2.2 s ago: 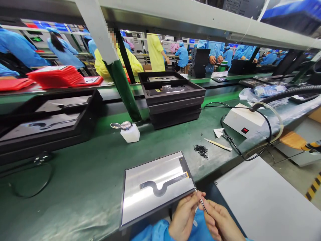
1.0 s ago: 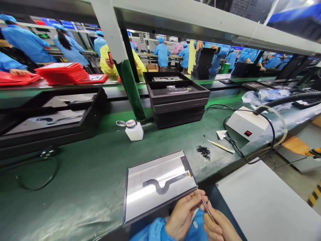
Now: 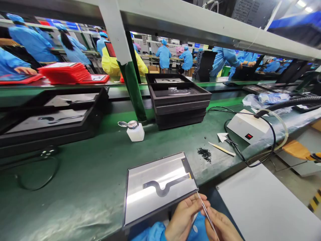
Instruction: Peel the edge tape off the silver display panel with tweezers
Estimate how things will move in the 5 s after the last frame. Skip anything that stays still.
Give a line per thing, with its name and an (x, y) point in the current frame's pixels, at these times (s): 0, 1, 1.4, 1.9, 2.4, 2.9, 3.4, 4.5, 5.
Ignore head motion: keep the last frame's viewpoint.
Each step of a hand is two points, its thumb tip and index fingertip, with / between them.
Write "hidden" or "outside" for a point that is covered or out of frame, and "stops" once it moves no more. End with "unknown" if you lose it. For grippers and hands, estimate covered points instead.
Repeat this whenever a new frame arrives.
metal tweezers: (207, 213) (202, 206) (202, 207) (202, 208) (202, 206) (201, 208) (200, 207) (199, 209) (198, 207)
left hand: (204, 199)/(205, 198) (201, 197)/(202, 201) (201, 196)/(201, 200) (201, 198)/(201, 201) (201, 199)/(201, 201) (200, 199)/(201, 200) (198, 198)/(200, 198) (198, 198)/(199, 202) (195, 198)/(197, 202)
right hand: (208, 205)/(206, 222) (205, 209)/(207, 221) (205, 208)/(206, 221) (204, 208)/(206, 220) (204, 211)/(205, 224) (205, 207)/(204, 222) (204, 206)/(205, 224) (203, 208)/(205, 221) (201, 211)/(204, 223)

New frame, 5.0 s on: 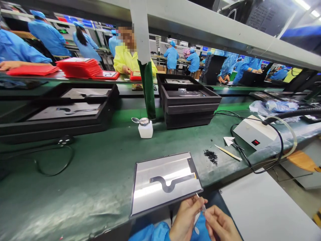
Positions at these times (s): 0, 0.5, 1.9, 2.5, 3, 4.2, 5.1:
metal tweezers: (203, 208) (202, 207) (201, 210) (202, 209) (198, 204) (200, 207) (206, 205)
left hand: (202, 197)/(202, 202) (202, 199)/(204, 202) (200, 200)/(202, 201) (199, 199)/(201, 205) (154, 219)/(157, 207) (149, 208)/(153, 188) (150, 209)/(152, 188)
right hand: (207, 211)/(208, 224) (207, 210)/(206, 224) (205, 208)/(204, 224) (205, 207)/(202, 221) (201, 206)/(197, 216) (203, 201)/(196, 216) (209, 198)/(201, 214)

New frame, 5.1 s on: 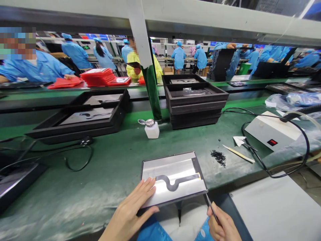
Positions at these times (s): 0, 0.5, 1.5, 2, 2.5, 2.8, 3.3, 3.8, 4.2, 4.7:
metal tweezers: (212, 208) (216, 206) (227, 201) (236, 199) (241, 196) (243, 195) (248, 193) (252, 192) (256, 191) (261, 191)
right hand: (215, 202)/(207, 217) (220, 200)/(211, 214) (230, 196)/(222, 210) (237, 194)/(230, 207) (242, 193)/(236, 206) (244, 190)/(238, 203) (248, 191)/(242, 201) (252, 191)/(250, 201) (254, 191)/(252, 198) (260, 188)/(257, 197)

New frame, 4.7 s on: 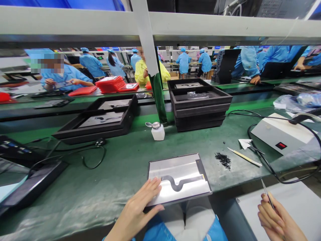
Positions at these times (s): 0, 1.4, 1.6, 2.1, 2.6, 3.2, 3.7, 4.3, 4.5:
metal tweezers: (267, 195) (224, 202) (205, 195) (195, 205) (195, 209) (195, 208) (193, 205) (197, 206) (200, 207)
left hand: (161, 205)/(163, 186) (168, 196)/(171, 187) (190, 196)/(192, 197) (189, 184)/(190, 191) (191, 194)/(192, 200) (190, 195)/(192, 203) (153, 194)/(158, 178) (151, 207)/(154, 188) (151, 206)/(155, 188)
right hand: (267, 192)/(264, 201) (231, 208)/(229, 215) (205, 195)/(206, 203) (195, 209)/(197, 217) (196, 204)/(197, 218) (195, 206)/(192, 216) (196, 206)/(188, 214) (199, 204)/(192, 215) (201, 203)/(193, 214)

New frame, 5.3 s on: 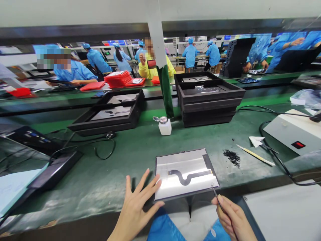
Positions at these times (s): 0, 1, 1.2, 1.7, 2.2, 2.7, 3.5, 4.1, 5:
metal tweezers: (219, 201) (231, 198) (233, 197) (236, 195) (240, 194) (243, 195) (250, 194) (256, 192) (213, 189)
thin black edge tape strip: (213, 185) (224, 181) (225, 179) (229, 177) (232, 176) (235, 176) (243, 176) (249, 175) hidden
left hand: (158, 198)/(162, 181) (158, 198)/(162, 181) (158, 198)/(162, 181) (158, 198)/(162, 181) (158, 198)/(162, 181) (158, 198)/(162, 181) (158, 198)/(162, 181) (158, 198)/(162, 181) (184, 194)/(188, 189)
right hand: (220, 195)/(211, 204) (231, 191)/(223, 200) (233, 190)/(223, 199) (237, 188)/(227, 196) (240, 187)/(231, 196) (242, 187)/(234, 196) (249, 186)/(243, 197) (255, 185)/(246, 193) (218, 189)/(218, 197)

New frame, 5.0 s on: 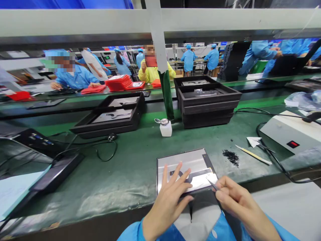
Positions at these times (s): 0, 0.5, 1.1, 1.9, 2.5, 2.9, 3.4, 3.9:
metal tweezers: (213, 185) (194, 199) (195, 202) (193, 198) (200, 198) (207, 196) (216, 192) (225, 193)
left hand: (186, 193)/(190, 188) (187, 183)/(190, 190) (189, 187)/(193, 194) (158, 201)/(162, 186) stops
right hand: (218, 185)/(218, 193) (196, 200)/(198, 214) (194, 202)/(194, 208) (197, 198)/(192, 210) (203, 195)/(198, 207) (209, 193)/(204, 204) (218, 189)/(212, 199) (224, 185)/(219, 196)

